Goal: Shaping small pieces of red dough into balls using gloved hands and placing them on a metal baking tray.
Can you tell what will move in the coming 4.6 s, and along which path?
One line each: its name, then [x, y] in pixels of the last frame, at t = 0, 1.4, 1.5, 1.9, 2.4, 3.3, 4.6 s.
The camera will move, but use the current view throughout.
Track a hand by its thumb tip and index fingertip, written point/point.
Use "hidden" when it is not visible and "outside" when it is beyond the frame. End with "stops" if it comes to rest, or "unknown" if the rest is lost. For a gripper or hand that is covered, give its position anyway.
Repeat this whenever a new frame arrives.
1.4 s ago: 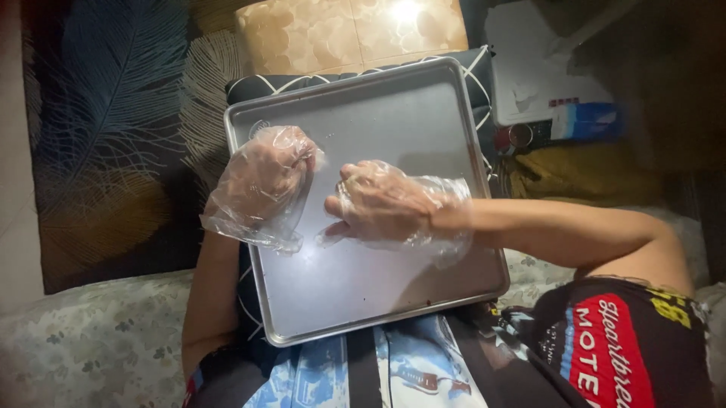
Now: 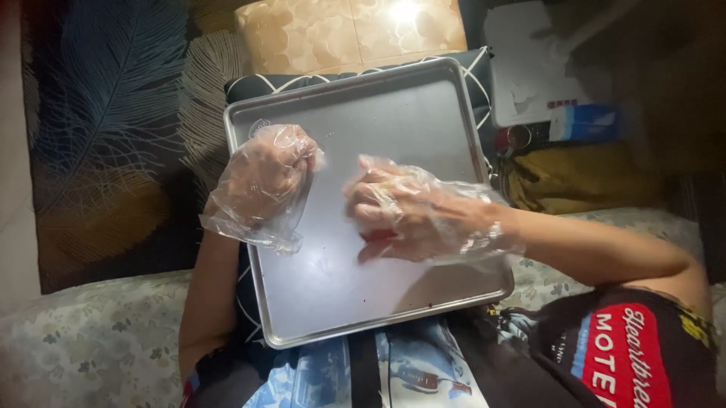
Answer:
lump of red dough: [378, 233] hidden hidden [370, 188] hidden hidden [334, 209]
left hand: [298, 203]/[287, 205] [295, 202]/[284, 204] [295, 204]/[284, 207] [301, 207]/[290, 210] [309, 157]/[297, 158] [322, 152]/[308, 155] [322, 211]/[319, 207]
right hand: [358, 268]/[371, 235] [332, 233]/[343, 199] [326, 233]/[346, 204] [367, 234]/[371, 223] [333, 230]/[357, 201] [348, 246]/[349, 218] [343, 250]/[353, 230]

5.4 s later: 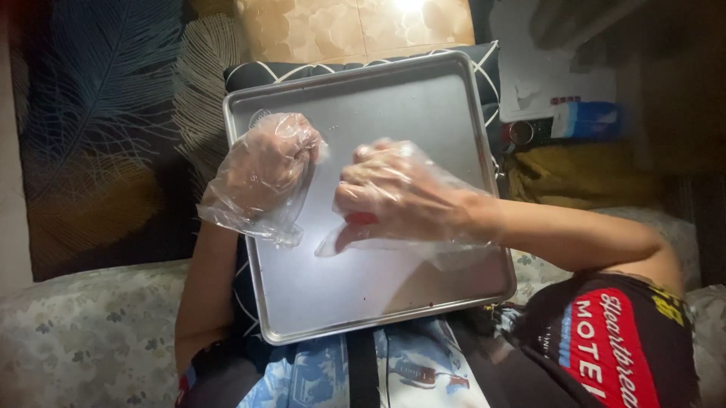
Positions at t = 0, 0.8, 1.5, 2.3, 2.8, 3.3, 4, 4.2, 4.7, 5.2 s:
lump of red dough: [361, 216] [359, 208] [389, 204] [389, 207] hidden hidden hidden hidden hidden hidden
left hand: [322, 223]/[324, 216] [320, 216]/[329, 207] [369, 198]/[390, 183] [409, 229]/[375, 202] [391, 209]/[388, 198] [409, 220]/[381, 189] [408, 216]/[390, 198] [389, 251]/[379, 208] [399, 204]/[394, 183] [406, 233]/[377, 195]
right hand: [334, 254]/[354, 215] [338, 229]/[359, 213] [416, 180]/[402, 179] [415, 160]/[406, 160] [418, 158]/[405, 157] [413, 159]/[403, 156] [409, 164]/[400, 160] [409, 166]/[402, 163] [408, 163]/[400, 156] [407, 165]/[396, 160]

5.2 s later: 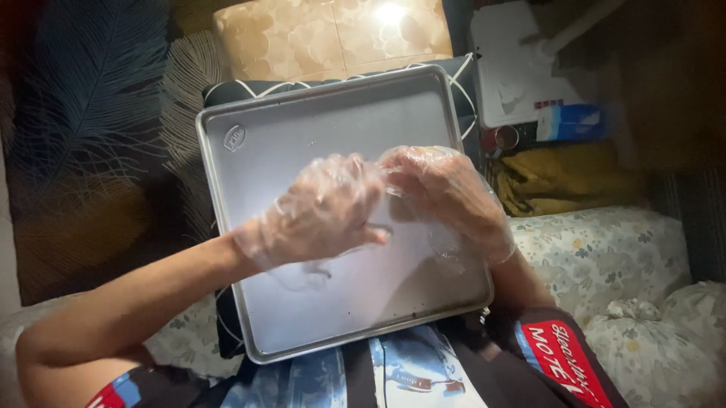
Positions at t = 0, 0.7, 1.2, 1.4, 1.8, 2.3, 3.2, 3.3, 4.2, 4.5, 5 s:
left hand: [388, 242]/[359, 205] [386, 216]/[358, 212] [363, 250]/[360, 240] [376, 240]/[375, 225] [384, 215]/[376, 186] [378, 230]/[375, 204] [372, 215]/[364, 213] [376, 212]/[368, 214] [383, 227]/[366, 212] [397, 233]/[376, 213] [376, 235]/[389, 204]

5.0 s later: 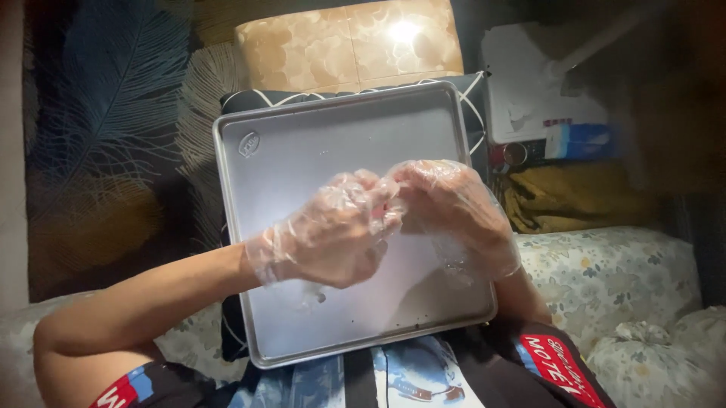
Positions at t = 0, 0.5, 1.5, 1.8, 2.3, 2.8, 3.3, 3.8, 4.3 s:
lump of red dough: [378, 211] hidden hidden [355, 198] hidden hidden hidden hidden hidden
left hand: [383, 246]/[396, 216] [393, 222]/[361, 218] [398, 243]/[386, 195] [373, 235]/[391, 226] [387, 230]/[375, 222] [372, 263]/[372, 239] [410, 229]/[374, 212] [389, 241]/[384, 212] [398, 231]/[372, 211]

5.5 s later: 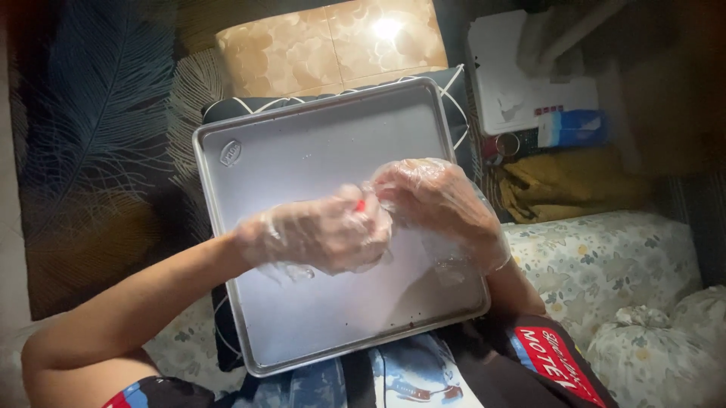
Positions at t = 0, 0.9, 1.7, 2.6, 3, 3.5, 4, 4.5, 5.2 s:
left hand: [382, 242]/[377, 200] [388, 253]/[374, 206] [388, 223]/[356, 208] [386, 231]/[363, 224] [377, 237]/[382, 225] [397, 216]/[365, 220] [373, 236]/[370, 224] [394, 223]/[361, 212] [378, 224]/[364, 214]

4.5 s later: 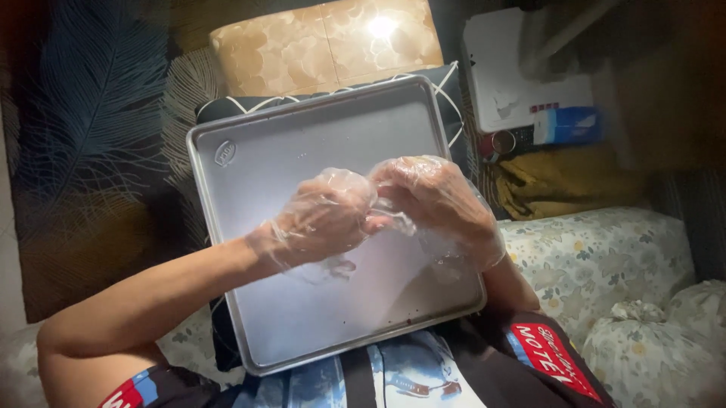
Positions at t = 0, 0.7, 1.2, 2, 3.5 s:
left hand: [391, 222]/[359, 211] [376, 223]/[362, 212] [381, 257]/[384, 195] [386, 231]/[375, 205] [366, 227]/[356, 221]

